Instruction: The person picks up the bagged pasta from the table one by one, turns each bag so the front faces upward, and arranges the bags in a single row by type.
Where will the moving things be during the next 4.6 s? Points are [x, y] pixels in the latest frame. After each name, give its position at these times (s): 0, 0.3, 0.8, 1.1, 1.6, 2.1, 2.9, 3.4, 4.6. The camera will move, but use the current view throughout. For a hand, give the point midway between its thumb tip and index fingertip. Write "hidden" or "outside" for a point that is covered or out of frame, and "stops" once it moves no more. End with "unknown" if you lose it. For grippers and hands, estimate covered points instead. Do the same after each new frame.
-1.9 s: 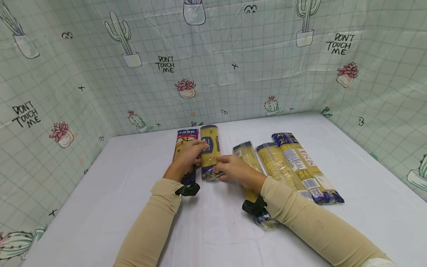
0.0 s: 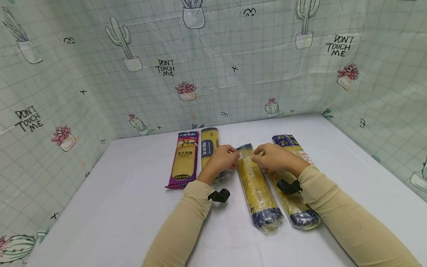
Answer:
yellow spaghetti bag with navy label: [257, 186] [258, 186] [255, 186] [251, 186] [245, 186] [244, 185] [237, 174] [232, 168] [231, 163]
left hand: [240, 154] [243, 155] [238, 152] [238, 150] [235, 148] [233, 146] [220, 137] [215, 136] [223, 134]
right hand: [253, 156] [253, 157] [253, 154] [250, 157] [241, 160] [243, 152] [240, 163] [239, 167] [238, 160]

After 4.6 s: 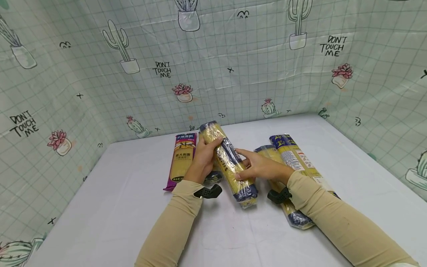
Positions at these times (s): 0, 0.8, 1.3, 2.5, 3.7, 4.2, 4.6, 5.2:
yellow spaghetti bag with navy label: [229, 163] [224, 158] [226, 154] [228, 141] [235, 146] [236, 148] [235, 149] [234, 151]
left hand: [220, 135] [215, 131] [217, 130] [221, 135] [231, 144] [231, 146] stops
right hand: [235, 160] [235, 173] [236, 168] [237, 145] [242, 147] [241, 148] [241, 149] [240, 155]

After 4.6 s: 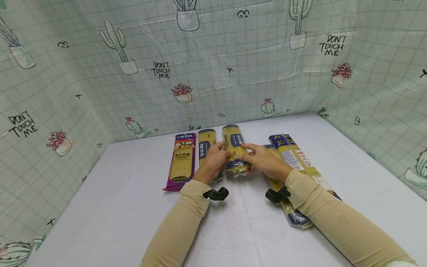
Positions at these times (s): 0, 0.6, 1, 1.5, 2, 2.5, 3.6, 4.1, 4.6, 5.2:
left hand: [230, 147] [231, 149] [232, 149] [232, 150] [234, 150] [234, 144] [259, 145] [263, 151] [266, 153] [267, 152]
right hand: [241, 150] [240, 156] [240, 158] [240, 159] [239, 161] [249, 153] [279, 160] [280, 172] [277, 172] [273, 171]

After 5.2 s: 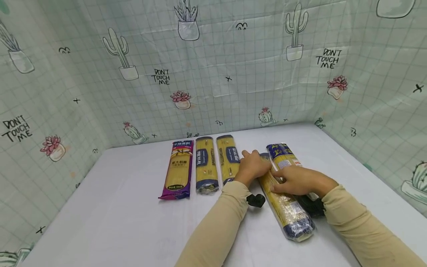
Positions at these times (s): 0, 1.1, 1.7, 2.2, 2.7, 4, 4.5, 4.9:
yellow spaghetti bag with navy label: [282, 195] [263, 181] [253, 171] [243, 162] [240, 162] stops
left hand: [264, 160] [246, 145] [231, 141] [220, 137] [219, 134] [228, 139] stops
right hand: [270, 179] [262, 165] [261, 169] [258, 166] [252, 167] [248, 177] [247, 176] [250, 167]

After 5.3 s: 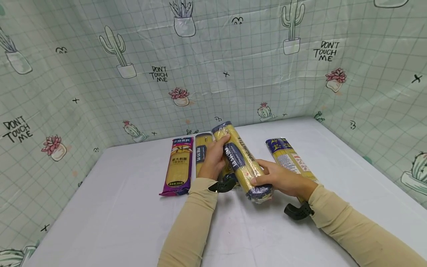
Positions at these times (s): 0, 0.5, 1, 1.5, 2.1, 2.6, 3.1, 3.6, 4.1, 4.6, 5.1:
yellow spaghetti bag with navy label: [241, 160] [244, 156] [252, 148] [253, 149] [250, 148] [249, 147] [250, 145] [253, 145] [254, 147] [254, 150] [254, 150]
left hand: [231, 135] [236, 133] [250, 145] [253, 148] [249, 146] [248, 143] [250, 144] [250, 151] [252, 151] [254, 154] [255, 154]
right hand: [250, 170] [249, 167] [255, 158] [256, 158] [258, 157] [261, 154] stops

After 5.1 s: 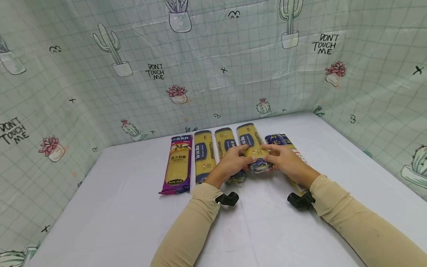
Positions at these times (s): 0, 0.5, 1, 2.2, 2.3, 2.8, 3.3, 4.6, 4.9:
left hand: [254, 151] [253, 152] [252, 147] [255, 150] [257, 152] [269, 154] [282, 155] [287, 162] [285, 155]
right hand: [263, 151] [265, 156] [264, 158] [279, 152] [281, 151] [294, 153] [302, 163] [298, 164] [296, 162]

